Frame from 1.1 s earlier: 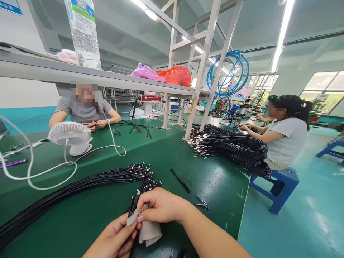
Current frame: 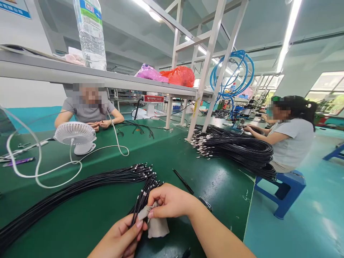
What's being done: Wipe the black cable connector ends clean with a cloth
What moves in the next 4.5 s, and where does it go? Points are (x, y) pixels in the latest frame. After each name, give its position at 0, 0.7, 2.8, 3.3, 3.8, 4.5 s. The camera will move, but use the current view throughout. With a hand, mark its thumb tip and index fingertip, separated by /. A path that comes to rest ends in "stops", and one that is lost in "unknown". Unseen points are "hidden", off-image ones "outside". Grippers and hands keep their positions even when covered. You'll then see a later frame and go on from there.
grey wiping cloth: (156, 225) (153, 230) (154, 227) (153, 228) (154, 221) (151, 214)
bunch of black cables: (136, 214) (137, 214) hidden (136, 215) (130, 211) (130, 217)
right hand: (147, 222)/(149, 212) (145, 227)/(145, 218) (144, 220)/(141, 220) (145, 223)/(146, 218) (147, 212)/(149, 208) (143, 202)/(148, 203)

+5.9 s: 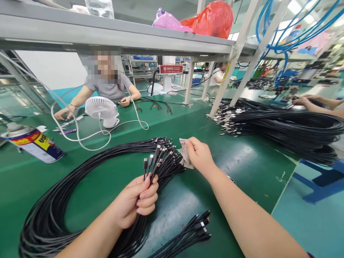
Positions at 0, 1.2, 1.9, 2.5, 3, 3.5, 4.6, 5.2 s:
grey wiping cloth: (185, 154) (179, 159) (172, 170) (157, 173) (155, 174) (165, 168) (192, 145) (199, 159)
bunch of black cables: (150, 178) (133, 173) (142, 176) (151, 183) (151, 179) (148, 180) (197, 246) hidden
left hand: (153, 178)/(154, 184) (133, 168)/(134, 177) (144, 172)/(140, 182) (155, 180)/(152, 192) (152, 177)/(148, 189) (149, 179)/(143, 193) outside/(200, 226) (108, 215)/(108, 213)
right hand: (186, 141)/(189, 150) (178, 150)/(182, 158) (171, 159)/(170, 157) (161, 174)/(155, 175) (161, 175)/(154, 177) (170, 167)/(165, 170) (188, 142)/(186, 145) (172, 166)/(169, 158)

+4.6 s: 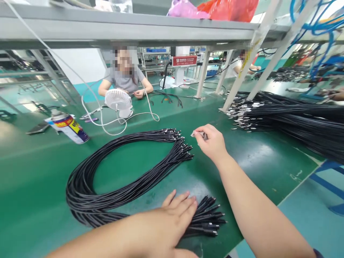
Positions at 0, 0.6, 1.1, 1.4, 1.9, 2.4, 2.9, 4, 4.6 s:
grey wiping cloth: (200, 135) (207, 150) stops
bunch of black cables: hidden (155, 175) (149, 181) (149, 179) (146, 183) (149, 181) (146, 181) (146, 181) (145, 178)
left hand: outside/(202, 204) (126, 185)/(125, 184) (131, 196)/(131, 187) (130, 191)/(132, 186) (120, 200)/(116, 200) (130, 195)/(130, 195) (129, 190)/(130, 190) (130, 187)/(129, 192) (127, 185)/(129, 189)
right hand: (197, 132)/(194, 135) (180, 154)/(178, 146) (166, 172)/(163, 168) (168, 166)/(166, 167) (171, 172)/(167, 170) (173, 171)/(169, 174) (164, 175)/(161, 167) (159, 175)/(159, 175) (165, 169)/(158, 169)

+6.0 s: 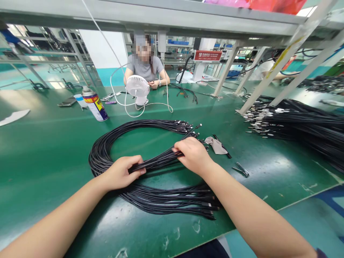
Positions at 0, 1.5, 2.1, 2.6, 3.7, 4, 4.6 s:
grey wiping cloth: (216, 145) (216, 145) (216, 145) (216, 145) (203, 135) (183, 141) (186, 144)
bunch of black cables: (160, 160) (172, 220) (182, 173) (191, 171) (176, 155) stops
left hand: (145, 169)/(139, 173) (129, 158)/(127, 162) (170, 205)/(167, 204) (186, 192)/(176, 201) (187, 147)/(189, 156) (190, 149)/(188, 158) (189, 151)/(186, 158)
right hand: (177, 150)/(174, 153) (171, 193)/(186, 201) (191, 142)/(190, 134) (194, 132)/(182, 133) (206, 130)/(205, 138) (182, 138)/(182, 149) (185, 141)/(183, 147)

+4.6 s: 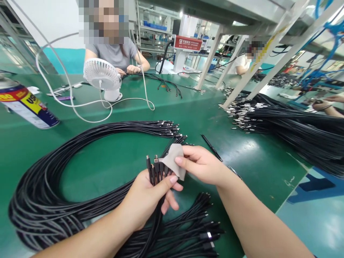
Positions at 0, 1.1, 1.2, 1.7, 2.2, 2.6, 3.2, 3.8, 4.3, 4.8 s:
grey wiping cloth: (175, 160) (175, 166) (176, 167) (177, 167) (175, 166) (175, 171) (174, 166) (176, 162) (174, 155) (189, 150)
bunch of black cables: (159, 181) (157, 180) (155, 180) (154, 176) (152, 174) (154, 178) (152, 173) (151, 173) (154, 176) (155, 176)
left hand: (181, 175)/(177, 181) (182, 174)/(178, 188) (181, 174)/(177, 188) (180, 172)/(175, 187) (179, 170)/(173, 183) (182, 176)/(176, 187) (179, 171)/(172, 180) (177, 170)/(171, 180) (175, 167)/(175, 172) (179, 172)/(170, 177)
right hand: (174, 160)/(171, 164) (168, 172)/(167, 169) (170, 171)/(167, 171) (170, 164)/(167, 166) (168, 161)/(166, 167) (167, 172)/(167, 171) (166, 164)/(167, 168) (173, 159)/(169, 159) (177, 155)/(166, 152) (186, 141)/(178, 140)

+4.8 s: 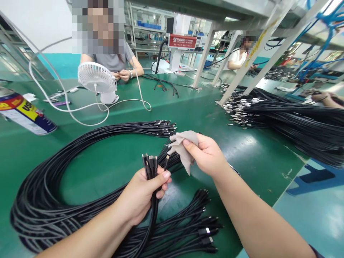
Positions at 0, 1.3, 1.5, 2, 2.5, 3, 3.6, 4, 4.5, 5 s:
grey wiping cloth: (183, 147) (177, 162) (176, 162) (179, 168) (180, 170) (179, 170) (186, 150) (176, 158) (171, 164) (173, 158)
left hand: (174, 170)/(166, 175) (177, 177)/(164, 178) (177, 175)/(166, 176) (175, 169)/(171, 179) (176, 175)/(172, 184) (175, 172)/(171, 183) (175, 173)/(170, 175) (174, 172)/(172, 179) (175, 174)/(171, 176) (174, 174)/(169, 175)
right hand: (181, 138)/(173, 138) (170, 160)/(166, 163) (172, 159)/(170, 165) (174, 168)/(170, 170) (176, 172)/(170, 174) (175, 173)/(170, 173) (182, 147)/(175, 143) (169, 163)/(169, 164) (170, 163)/(168, 168) (171, 159)/(169, 160)

